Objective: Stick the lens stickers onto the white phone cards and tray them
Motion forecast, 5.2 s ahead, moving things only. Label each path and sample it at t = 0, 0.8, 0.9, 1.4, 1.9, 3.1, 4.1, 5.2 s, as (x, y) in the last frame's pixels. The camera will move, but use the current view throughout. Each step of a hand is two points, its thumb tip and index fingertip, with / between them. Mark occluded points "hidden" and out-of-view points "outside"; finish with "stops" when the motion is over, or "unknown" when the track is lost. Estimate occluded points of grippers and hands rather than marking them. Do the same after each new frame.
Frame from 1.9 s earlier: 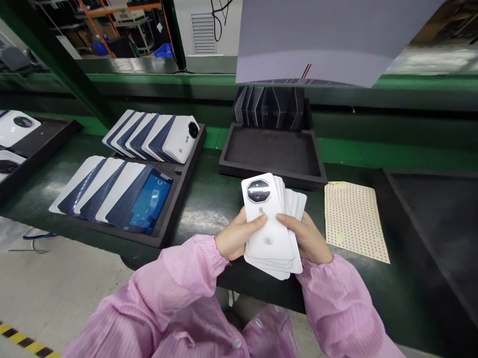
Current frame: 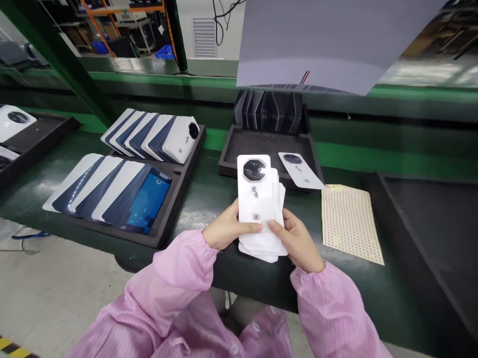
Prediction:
stack of white phone cards: (260, 209) (256, 205) (254, 202) (253, 204) (252, 205) (258, 201) (257, 209) (242, 197)
left hand: (267, 228)/(262, 200) (253, 204)/(255, 193) (250, 201)/(253, 191) (245, 196)/(245, 182) (246, 198)/(247, 185) (253, 215)/(251, 195) (256, 238)/(241, 192) (248, 238)/(252, 198)
right hand: (267, 221)/(265, 209) (275, 234)/(271, 212) (273, 243)/(267, 208) (271, 225)/(268, 216) (272, 229)/(266, 215) (269, 227)/(277, 206) (239, 227)/(253, 206) (249, 185)/(277, 145)

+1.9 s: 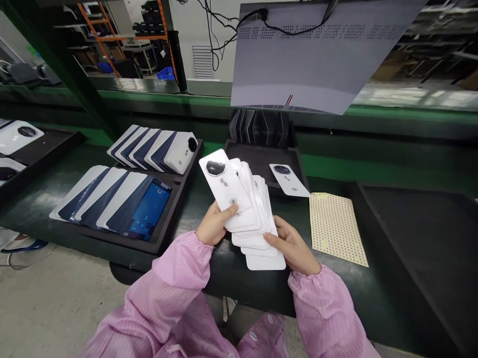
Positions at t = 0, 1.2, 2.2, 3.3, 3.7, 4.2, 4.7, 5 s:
stack of white phone cards: (246, 211) (251, 207) (251, 215) (237, 204) (226, 209) (235, 206) stops
left hand: (240, 205)/(241, 193) (247, 220)/(245, 202) (249, 241)/(236, 199) (242, 240)/(246, 204) (226, 217)/(239, 203) (233, 214)/(245, 204) (226, 217)/(245, 204) (227, 208)/(247, 201)
right hand: (264, 232)/(259, 221) (262, 231)/(269, 213) (235, 232)/(248, 213) (242, 193)/(265, 158) (223, 179)/(228, 169) (236, 176)/(243, 164) (239, 172)/(248, 176) (242, 170)/(252, 177)

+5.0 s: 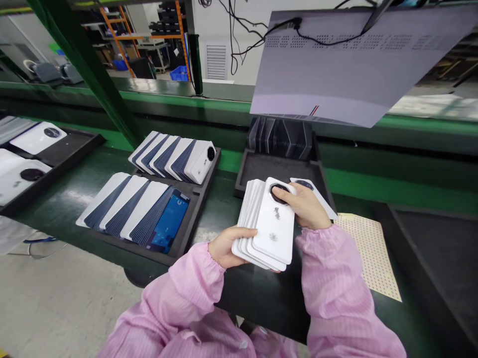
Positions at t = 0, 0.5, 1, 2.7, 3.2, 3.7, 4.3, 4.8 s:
stack of white phone cards: (265, 224) (267, 219) (272, 216) hidden hidden (300, 260) (274, 264) (271, 258)
left hand: (259, 231)/(276, 222) (266, 232)/(274, 219) (257, 220)/(276, 218) unknown
right hand: (270, 187)/(279, 194) (271, 197)/(270, 188) (285, 187)/(284, 180) unknown

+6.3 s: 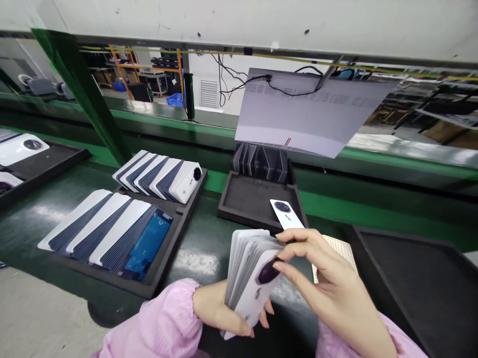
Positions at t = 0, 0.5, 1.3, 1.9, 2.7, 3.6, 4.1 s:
stack of white phone cards: (248, 281) (239, 281) (247, 280) (241, 277) (236, 273) (243, 278) (246, 281)
white phone card: (256, 290) (244, 281) (256, 289) (246, 280) (243, 275) (249, 282) (251, 285)
clear lens sticker: hidden hidden hidden (254, 243) (238, 269) (262, 253) (273, 245)
left hand: (252, 340)/(273, 317) (226, 308)/(269, 320) (251, 330)/(273, 315) (233, 303)/(270, 311) (225, 305)/(262, 275) (229, 307)/(269, 314) (235, 306)/(272, 320)
right hand: (282, 261)/(283, 263) (274, 261)/(259, 257) (281, 250)/(276, 247) (272, 263)/(260, 262) (264, 326)/(249, 287) unknown

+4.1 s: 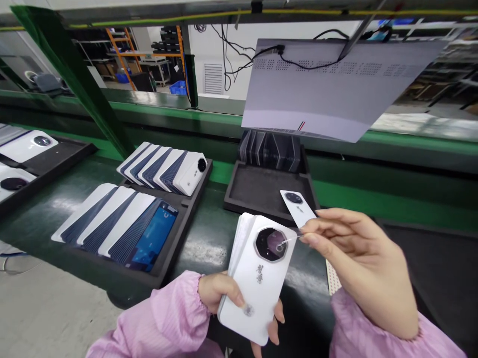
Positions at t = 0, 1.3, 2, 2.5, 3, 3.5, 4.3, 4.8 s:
stack of white phone cards: (252, 277) (252, 278) (252, 277) (249, 279) (249, 278) (243, 272) (247, 267) (243, 266)
white phone card: (258, 279) (258, 280) (258, 279) (252, 293) (349, 307) (276, 333) stops
white phone card: hidden hidden hidden hidden (260, 283) (255, 275) (258, 275) (254, 267)
clear lens sticker: (282, 242) (273, 241) (271, 245) hidden hidden hidden hidden hidden
clear lens sticker: hidden hidden hidden hidden hidden hidden (271, 241) (281, 260)
left hand: (241, 303)/(280, 319) (239, 303)/(281, 323) (241, 304)/(281, 321) (241, 310)/(280, 320) (254, 320)/(282, 294) (248, 312)/(277, 282) (253, 308)/(279, 278) (246, 300)/(279, 277)
right hand: (308, 234)/(316, 216) (294, 237)/(297, 217) (282, 239)/(284, 213) (278, 245)/(278, 227) (372, 279)/(364, 265) (299, 261)/(303, 245) (284, 245)/(280, 247) unknown

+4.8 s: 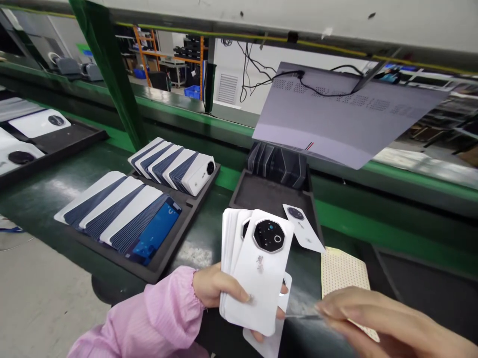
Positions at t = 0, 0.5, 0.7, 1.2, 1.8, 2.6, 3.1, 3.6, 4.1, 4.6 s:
stack of white phone cards: (248, 268) (252, 272) (254, 273) (254, 275) (255, 276) (255, 276) (255, 276) (249, 265) (249, 262) (256, 274)
white phone card: (259, 271) (263, 277) (266, 278) (265, 283) (267, 284) (266, 285) (265, 285) (268, 272) (265, 317) (270, 334)
clear lens sticker: (289, 267) (302, 291) (304, 273) (286, 251) (303, 262) (288, 253) (286, 253) hidden hidden hidden
left hand: (250, 302)/(284, 284) (255, 310)/(289, 291) (256, 314)/(288, 292) (258, 319)/(289, 295) (258, 316)/(291, 296) (257, 319)/(290, 298) (258, 318)/(289, 294) (261, 314)/(285, 291) (251, 298)/(278, 280) (259, 318)/(280, 297)

